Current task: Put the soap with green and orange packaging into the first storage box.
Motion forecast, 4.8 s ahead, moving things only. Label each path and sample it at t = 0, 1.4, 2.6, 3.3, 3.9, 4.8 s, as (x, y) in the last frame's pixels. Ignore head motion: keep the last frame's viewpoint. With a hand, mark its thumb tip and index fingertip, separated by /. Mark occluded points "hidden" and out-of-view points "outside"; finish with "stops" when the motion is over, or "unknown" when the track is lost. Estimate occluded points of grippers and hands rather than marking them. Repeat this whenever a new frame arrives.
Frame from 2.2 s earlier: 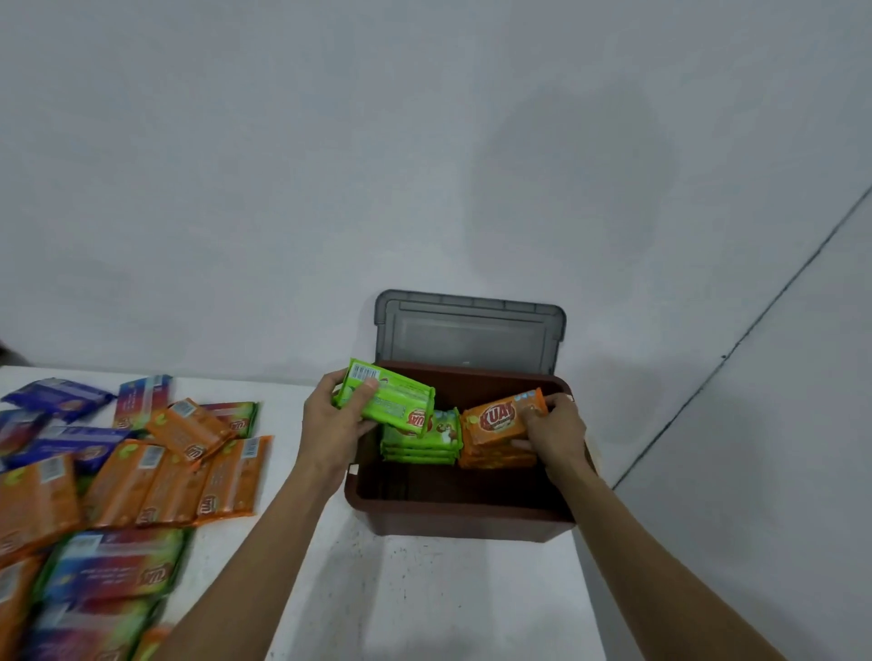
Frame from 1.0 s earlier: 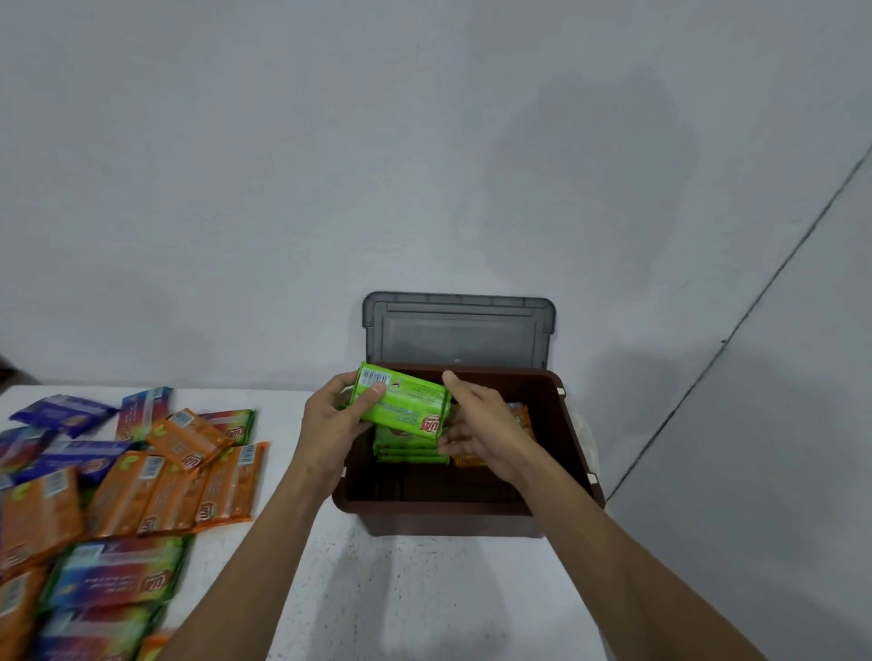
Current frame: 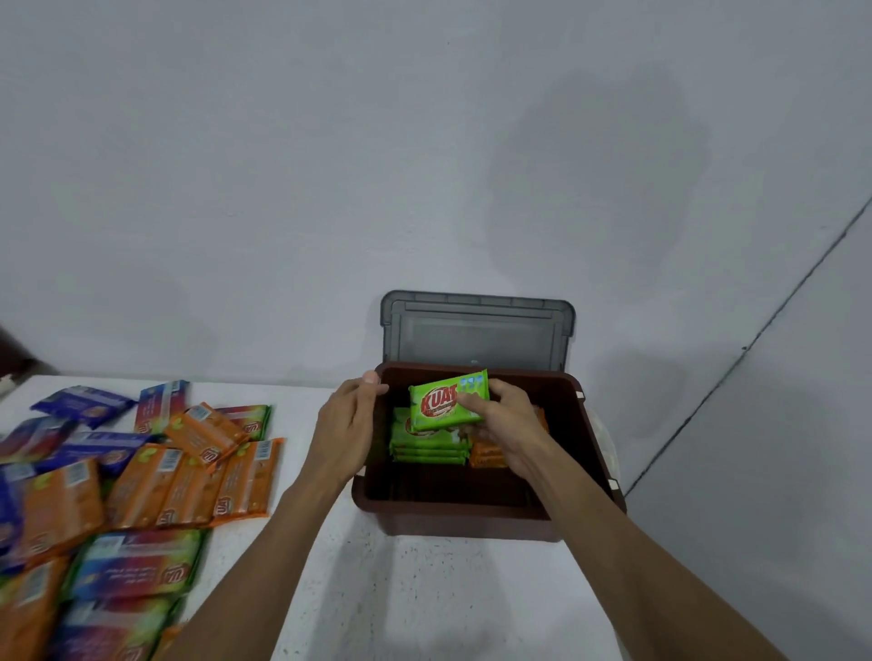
green soap packet: (448, 401) (422, 421) stops
orange soap packet: (248, 480) hidden (219, 477) (105, 489) (71, 510) (68, 522)
left hand: (367, 374)/(391, 384) (266, 428)/(298, 434) (90, 504)/(137, 481) outside outside outside
right hand: (455, 395)/(456, 393) (386, 383)/(399, 394) (211, 482)/(251, 460) (118, 469)/(140, 456) (90, 487)/(107, 472) (92, 494)/(112, 481)

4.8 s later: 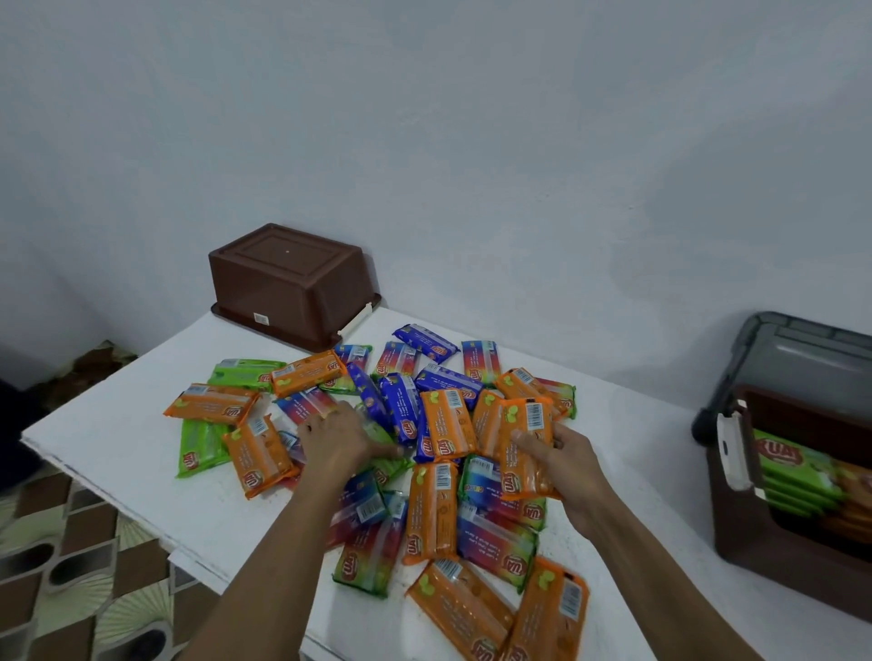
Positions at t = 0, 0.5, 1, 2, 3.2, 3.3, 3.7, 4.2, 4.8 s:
orange soap packet: (526, 447) (548, 429) (691, 430) outside outside stops
green soap packet: (380, 439) (442, 386) (570, 385) (819, 418) (841, 425) (861, 428) (863, 448) (796, 444) (793, 445)
left hand: (409, 448)/(345, 414) (454, 373)/(436, 369) (578, 362)/(566, 367) (833, 397)/(785, 397) (828, 391)/(805, 406) (854, 397)/(835, 406) (856, 391)/(852, 410) (785, 399)/(769, 404) (679, 393)/(682, 417)
right hand: (513, 427)/(516, 420) (557, 417)/(555, 412) (758, 402)/(751, 409) outside outside outside outside/(857, 434) (820, 440)/(845, 438) (799, 395)/(802, 409)

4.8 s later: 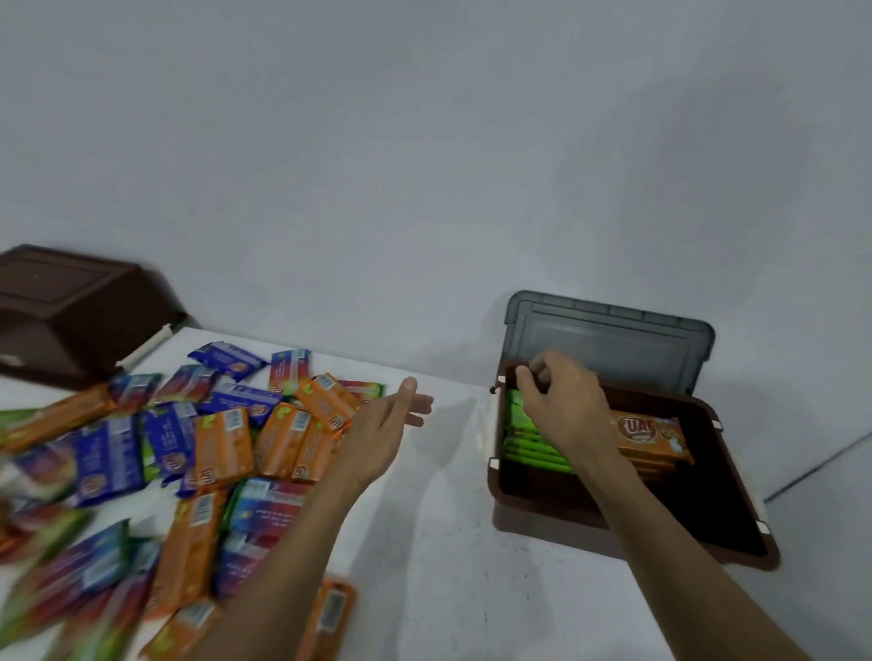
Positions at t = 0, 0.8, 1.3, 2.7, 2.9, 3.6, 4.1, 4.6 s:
orange soap packet: (328, 399) (314, 394) (297, 389) (271, 408) (272, 411) (276, 411) (374, 412) (587, 435)
green soap packet: (147, 450) (147, 450) (147, 450) (147, 443) (140, 438) (92, 369) (259, 377) (475, 393)
left hand: (410, 381)/(436, 401) (246, 480)/(259, 445) (248, 480)/(259, 442) (157, 431)/(139, 414) (152, 434)/(133, 417) (117, 370)/(98, 360) (262, 372)/(260, 355) (468, 385)/(455, 370)
right hand: (523, 365)/(531, 377) (298, 413)/(316, 384) (293, 388)/(302, 392) (277, 385)/(280, 399) (279, 387)/(281, 400) (283, 402)/(289, 403) (363, 408)/(371, 391) (588, 422)/(599, 412)

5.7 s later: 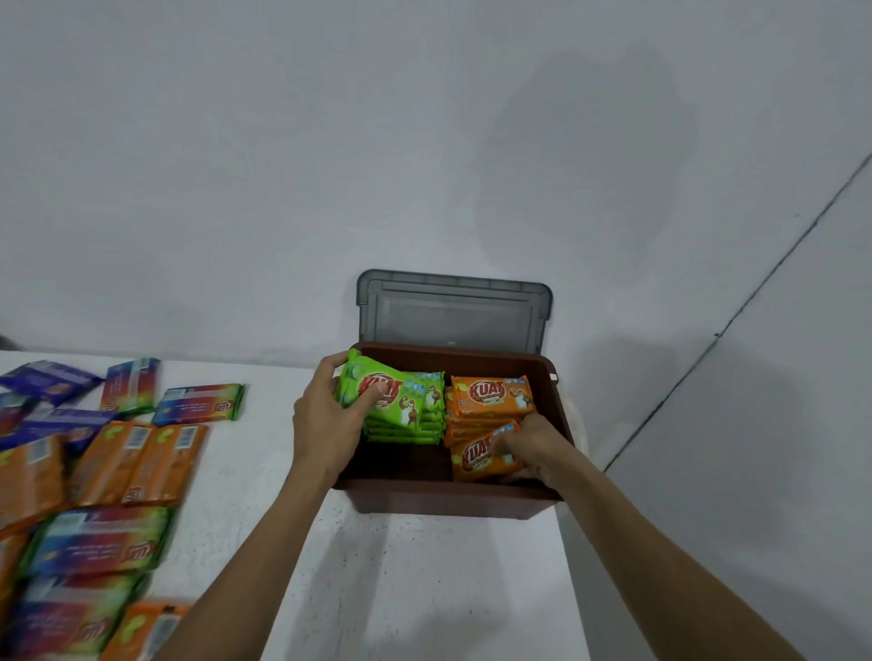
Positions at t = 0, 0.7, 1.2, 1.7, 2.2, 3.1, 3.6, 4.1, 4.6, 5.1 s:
orange soap packet: (488, 451) (480, 467) stops
green soap packet: (383, 391) (388, 396) (405, 404) (403, 455) (397, 464) stops
orange soap packet: (166, 462) (166, 462) (166, 462) (166, 462) (166, 462) (166, 462) (162, 462) (170, 441) (120, 451) (116, 438)
left hand: (384, 380)/(357, 354) (387, 384)/(361, 357) (376, 375)/(367, 363) (356, 375)/(365, 380) (351, 374)/(366, 385) (48, 476)/(101, 473) outside/(0, 525) outside outside outside/(2, 446)
right hand: (485, 450)/(493, 424) (485, 433)/(502, 421) (423, 407)/(428, 396) (411, 453)/(416, 443) (410, 459)/(434, 438) (186, 435)/(210, 449) (103, 475)/(153, 461) (132, 481)/(145, 469) (51, 445)/(84, 432) (51, 426)/(80, 413)

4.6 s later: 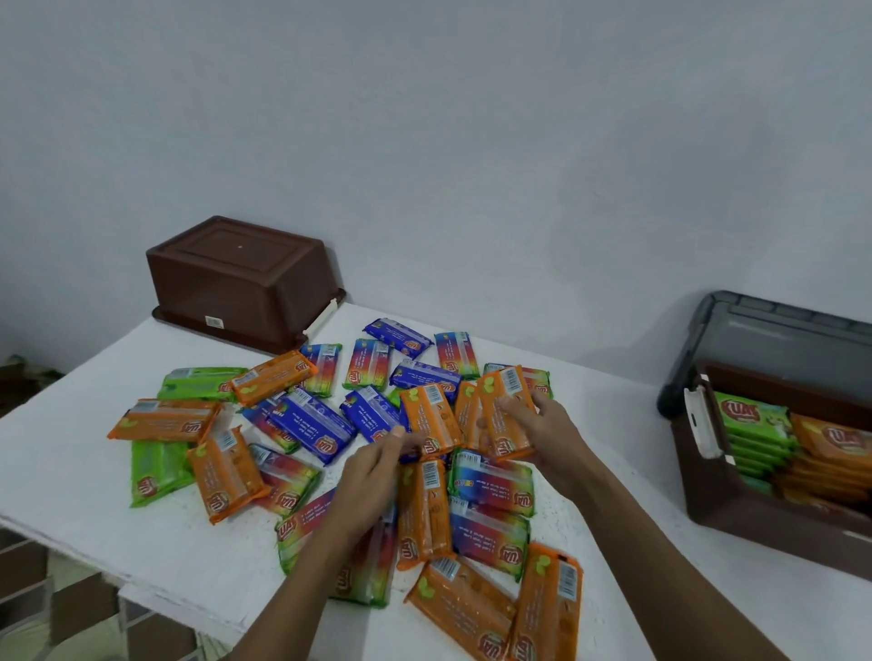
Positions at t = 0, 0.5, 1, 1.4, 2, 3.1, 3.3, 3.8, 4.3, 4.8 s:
orange soap packet: (507, 412) (510, 400) (513, 402) (507, 397) (509, 399) (842, 459) outside outside (869, 497) (846, 513)
green soap packet: (394, 398) (394, 398) (394, 398) (399, 389) (403, 370) (662, 397) (721, 406) (779, 401) (801, 409) (799, 409)
left hand: (400, 429)/(429, 439) (408, 345)/(396, 383) (413, 345)/(423, 372) (411, 329)/(421, 370) (397, 353)/(404, 338) (622, 363)/(628, 353) (676, 372)/(682, 363) (728, 372)/(731, 363) (752, 377)/(748, 368) (749, 379)/(749, 372)
right hand: (496, 397)/(497, 390) (503, 382)/(503, 375) (503, 385)/(506, 376) (497, 380)/(501, 372) (497, 382)/(501, 373) (829, 407)/(781, 405) outside/(849, 419) outside outside outside

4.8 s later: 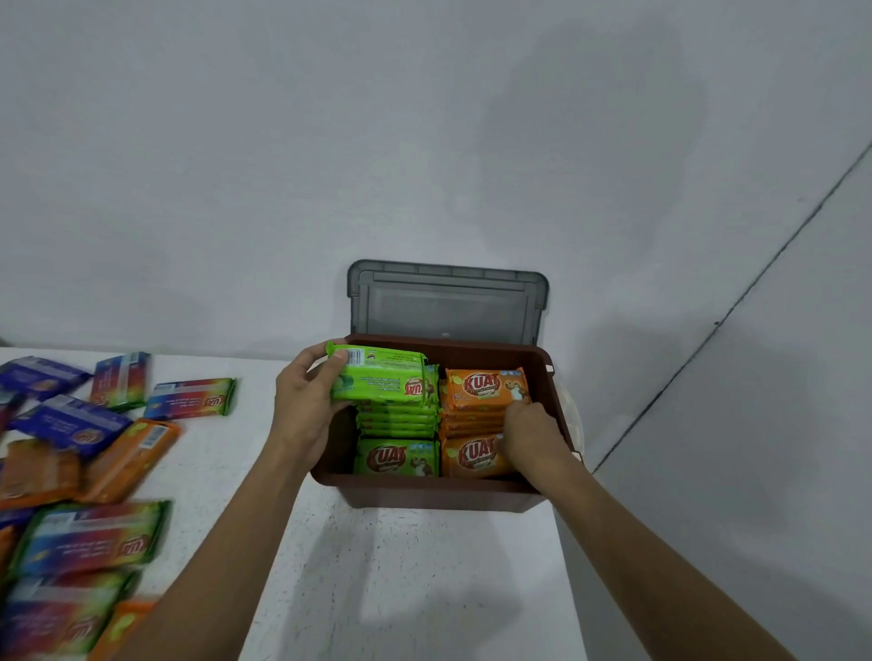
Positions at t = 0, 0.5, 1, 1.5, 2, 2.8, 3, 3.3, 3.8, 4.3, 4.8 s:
green soap packet: (377, 373) (384, 376) (396, 379) (432, 402) (392, 440) (378, 454) stops
orange soap packet: outside outside outside outside outside outside outside outside outside outside (50, 526)
left hand: (343, 351)/(348, 344) (349, 353)/(356, 343) (371, 352)/(375, 345) (336, 335)/(365, 346) (328, 363)/(357, 373) (238, 395)/(282, 405) (125, 457)/(159, 453) outside outside outside outside
right hand: (499, 429)/(509, 409) (462, 376)/(470, 392) (430, 371)/(428, 362) (434, 377)/(427, 387) (390, 438)/(397, 427) (377, 414)/(404, 433) (258, 399)/(274, 414) outside/(6, 508) outside outside (12, 511)/(55, 500)

